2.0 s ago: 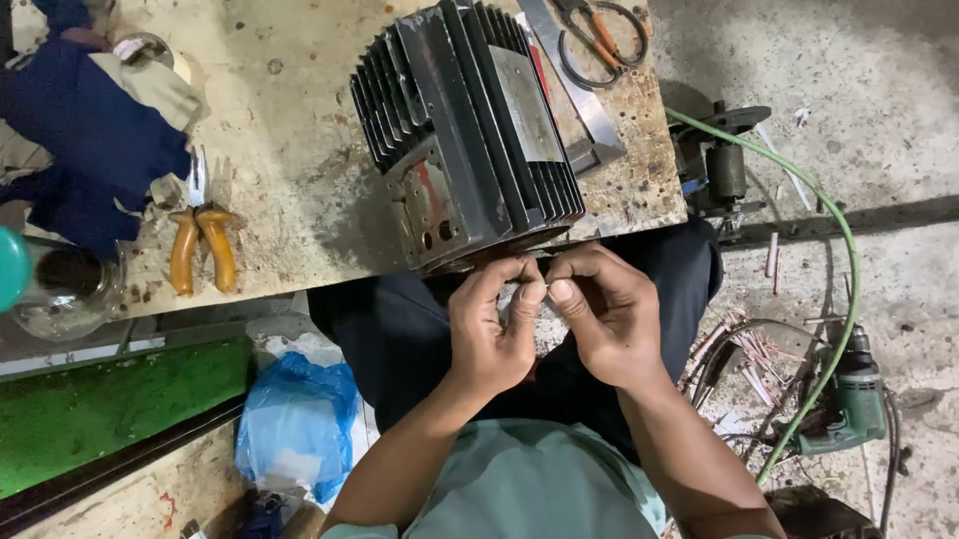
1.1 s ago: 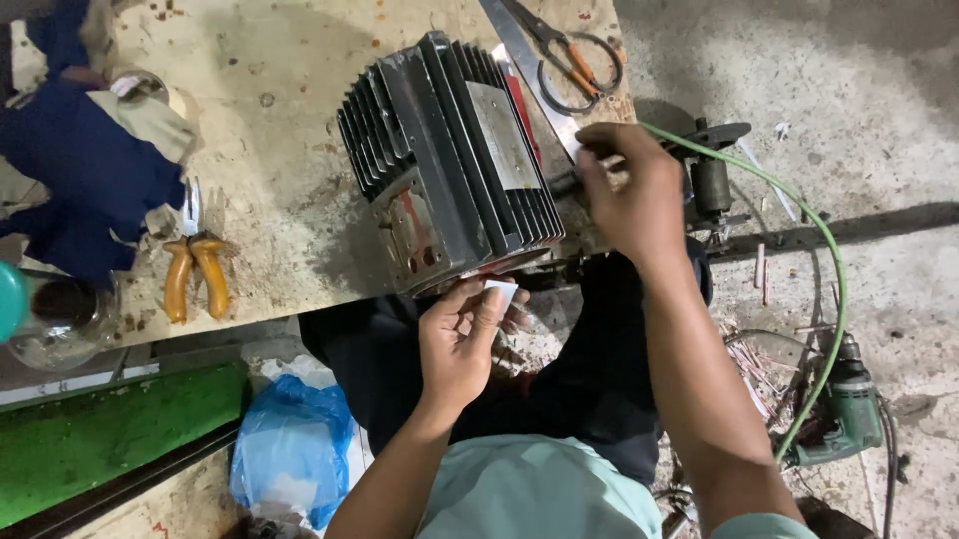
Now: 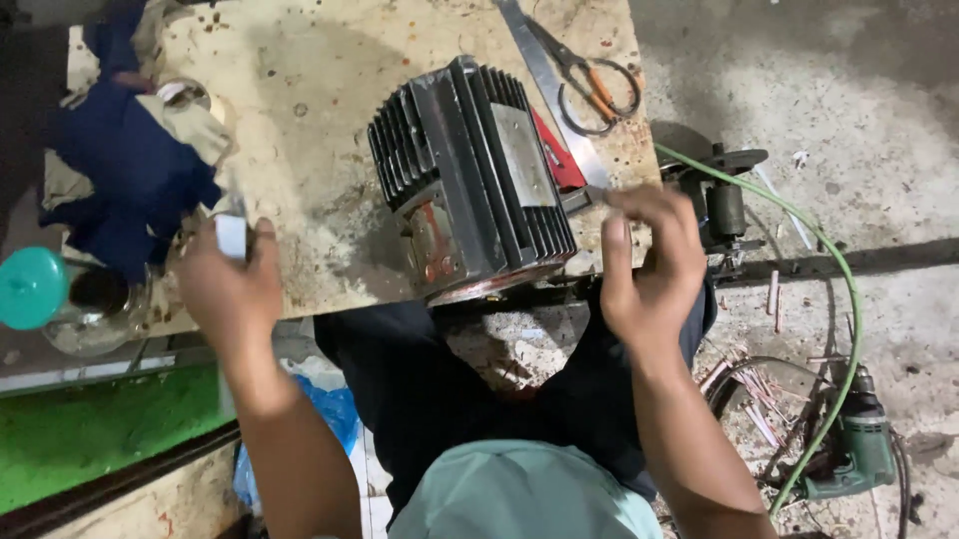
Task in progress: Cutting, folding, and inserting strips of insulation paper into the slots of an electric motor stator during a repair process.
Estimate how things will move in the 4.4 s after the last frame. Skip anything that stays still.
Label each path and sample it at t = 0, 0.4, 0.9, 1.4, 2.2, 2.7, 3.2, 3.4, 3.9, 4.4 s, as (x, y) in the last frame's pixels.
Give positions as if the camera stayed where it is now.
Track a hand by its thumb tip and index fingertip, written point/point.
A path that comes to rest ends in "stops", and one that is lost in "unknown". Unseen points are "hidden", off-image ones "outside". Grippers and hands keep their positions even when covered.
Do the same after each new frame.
white insulation paper strip: (231, 240) (505, 365) (544, 339) (516, 329) (508, 339) (512, 339) (518, 335) (519, 337) (511, 360) (531, 360)
yellow-handled pliers: (235, 213) (545, 344) (624, 324) (603, 333) (583, 341) (575, 342) (576, 334) (577, 334) (665, 289) (593, 193)
left hand: (263, 225)/(250, 234) (563, 382)/(544, 309) (542, 346)/(558, 312) (522, 320)/(525, 309) (530, 324)/(534, 313) (520, 331)/(523, 320) (531, 319)/(530, 310) (535, 320)/(532, 309) (522, 316)/(516, 284) (524, 324)/(510, 289)
right hand: (613, 217)/(608, 205) (520, 405)/(539, 279) (582, 342)/(598, 279) (573, 342)/(565, 291) (546, 349)/(555, 314) (549, 351)/(547, 318) (555, 334)/(544, 298) (558, 333)/(545, 293) (629, 295)/(648, 252) (584, 234)/(591, 177)

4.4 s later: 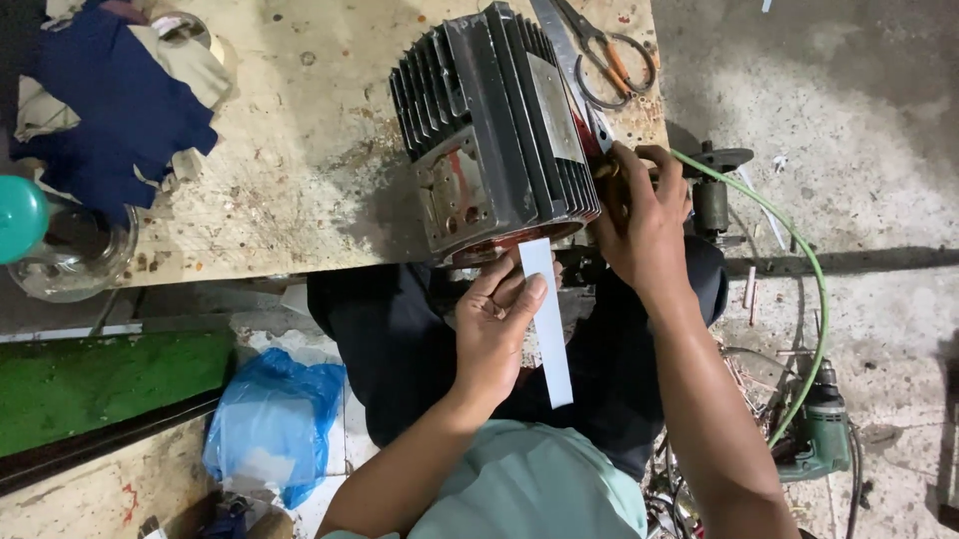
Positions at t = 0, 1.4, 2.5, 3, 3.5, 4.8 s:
white insulation paper strip: (548, 322) (558, 332) (531, 338) (558, 350) (527, 353) (543, 329)
left hand: (545, 285)/(530, 251) (551, 291)/(533, 275) (528, 299)/(521, 277) (559, 308)/(556, 290) (565, 303)/(568, 291) (529, 297)/(523, 284)
right hand: (602, 204)/(617, 143) (562, 289)/(573, 262) (540, 309)/(551, 285) (568, 314)/(576, 285) (581, 307)/(584, 282) (542, 302)/(556, 272)

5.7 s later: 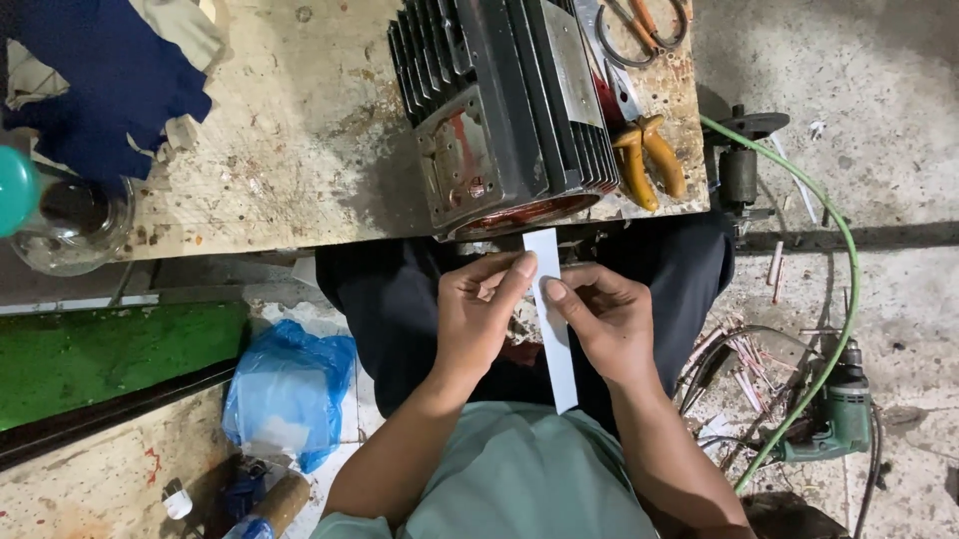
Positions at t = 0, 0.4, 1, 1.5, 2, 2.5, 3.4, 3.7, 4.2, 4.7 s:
white insulation paper strip: (553, 320) (538, 318) (512, 344) (558, 303) (526, 294) (521, 294) (515, 340) (511, 341) (517, 337) (508, 353)
left hand: (536, 263)/(537, 256) (536, 266)/(535, 254) (550, 290)/(554, 259) (566, 299)/(564, 294) (547, 278)/(552, 262) (555, 280)/(561, 254) (561, 273)/(552, 251) (558, 274)/(553, 245) (570, 275)/(563, 242) (573, 285)/(579, 266)
right hand: (545, 281)/(546, 286) (542, 275)/(538, 283) (558, 276)/(559, 237) (585, 291)/(583, 284) (633, 236)/(597, 241) (570, 249)/(569, 241) (600, 263)/(596, 237) (611, 240)/(616, 214) (584, 254)/(593, 222) (588, 263)/(587, 253)

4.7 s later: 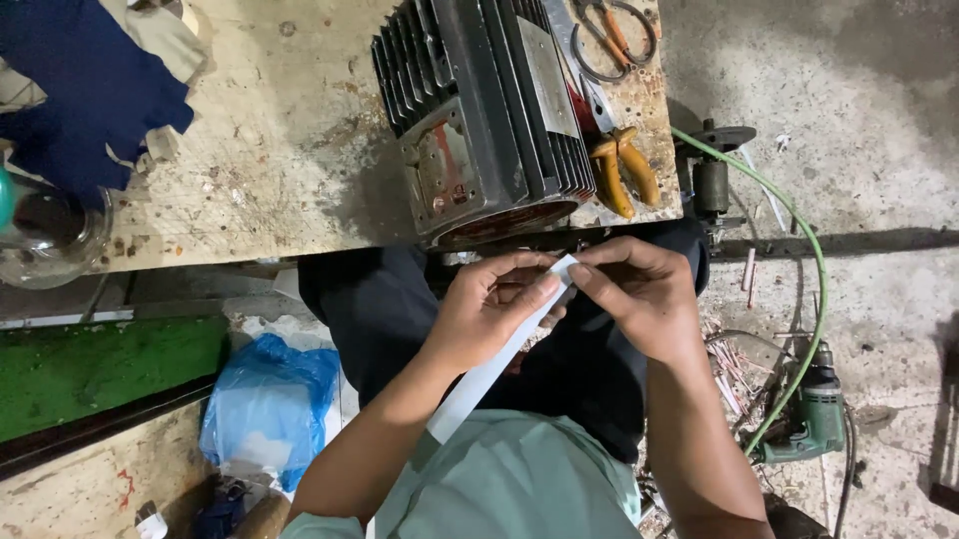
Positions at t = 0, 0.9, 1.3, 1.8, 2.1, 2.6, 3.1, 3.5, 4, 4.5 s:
white insulation paper strip: (496, 356) (500, 333) (549, 296) (553, 294) (550, 287) (547, 292) (538, 310) (548, 287) (545, 284) (538, 279)
left hand: (558, 288)/(563, 270) (556, 286)/(558, 276) (559, 284)/(568, 275) (561, 273)/(565, 259) (562, 284)/(552, 257) (550, 271)/(548, 264) (550, 274)/(555, 268) (558, 278)/(550, 259) (556, 283)/(548, 262) (547, 271)/(543, 256)
right hand: (572, 267)/(571, 258) (570, 290)/(567, 283) (577, 280)/(575, 269) (576, 266)/(577, 259) (569, 262)/(573, 259) (576, 270)/(575, 263) (576, 273)/(558, 280) (575, 269)/(570, 266) (575, 270)/(571, 264) (618, 180)/(630, 170)

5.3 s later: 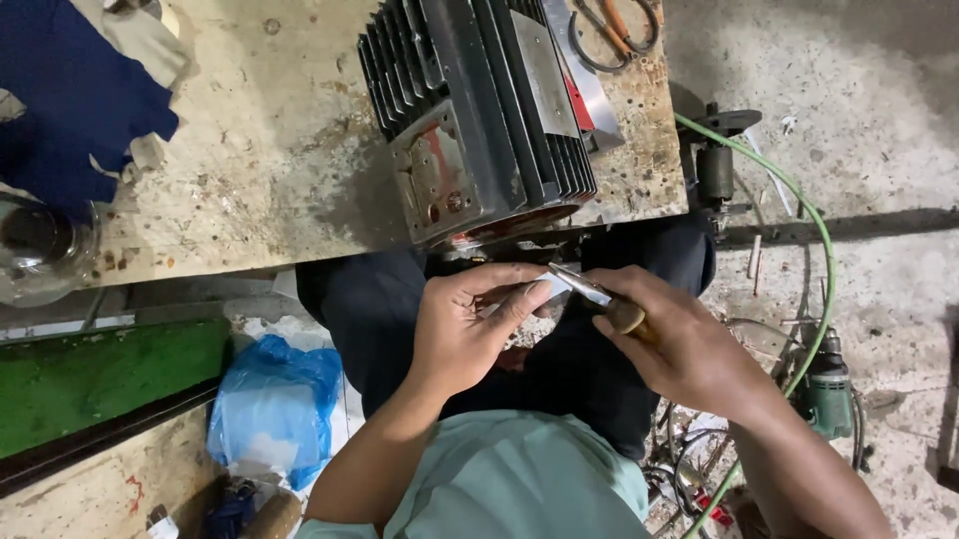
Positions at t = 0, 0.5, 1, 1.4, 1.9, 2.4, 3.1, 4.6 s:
white insulation paper strip: (532, 292) (502, 322) (435, 332) (501, 323) (502, 314) (490, 314) (475, 312) (521, 324)
yellow-handled pliers: (614, 307) (654, 292) (623, 307) (637, 290) (631, 323) (600, 318) (581, 314) (598, 320)
left hand: (546, 294)/(548, 276) (564, 319)/(568, 303) (562, 313)/(563, 308) (569, 310)/(567, 304) (562, 299)/(560, 293) (538, 298)/(538, 290) (518, 291)/(516, 281) (530, 304)/(533, 297)
right hand: (600, 332)/(583, 283) (612, 317)/(608, 284) (587, 316)/(590, 293) (590, 306)/(590, 270) (621, 348)/(602, 294) (570, 329)/(562, 294) (563, 325)/(552, 288) (561, 329)/(550, 293)

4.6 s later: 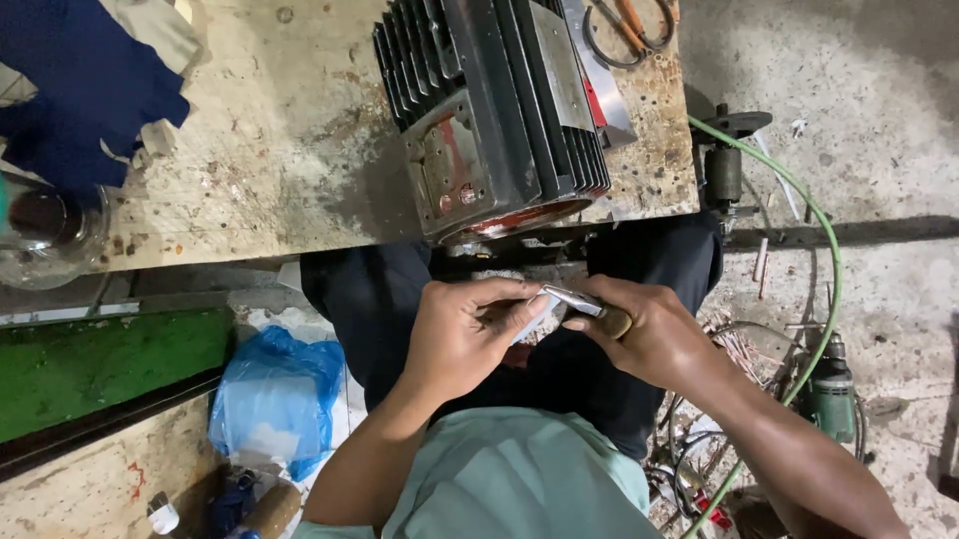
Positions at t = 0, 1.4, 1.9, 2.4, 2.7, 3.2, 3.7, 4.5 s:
white insulation paper strip: (530, 317) (532, 363) (533, 346) (517, 343) (520, 345) (546, 330) (521, 257) (641, 301)
yellow-handled pliers: (607, 316) (630, 152) stops
left hand: (540, 297)/(543, 290) (547, 281)/(548, 287) (534, 267)/(528, 244) (530, 264)/(524, 245) (526, 267)/(528, 254) (510, 261)/(506, 241) (510, 254)/(509, 235) (454, 66)/(419, 9)
right hand: (569, 324)/(558, 287) (536, 282)/(537, 249) (554, 251)/(553, 236) (542, 257)/(548, 236) (544, 256)/(534, 242) (537, 251)/(556, 230) (518, 275)/(526, 254) (552, 223)/(551, 219)

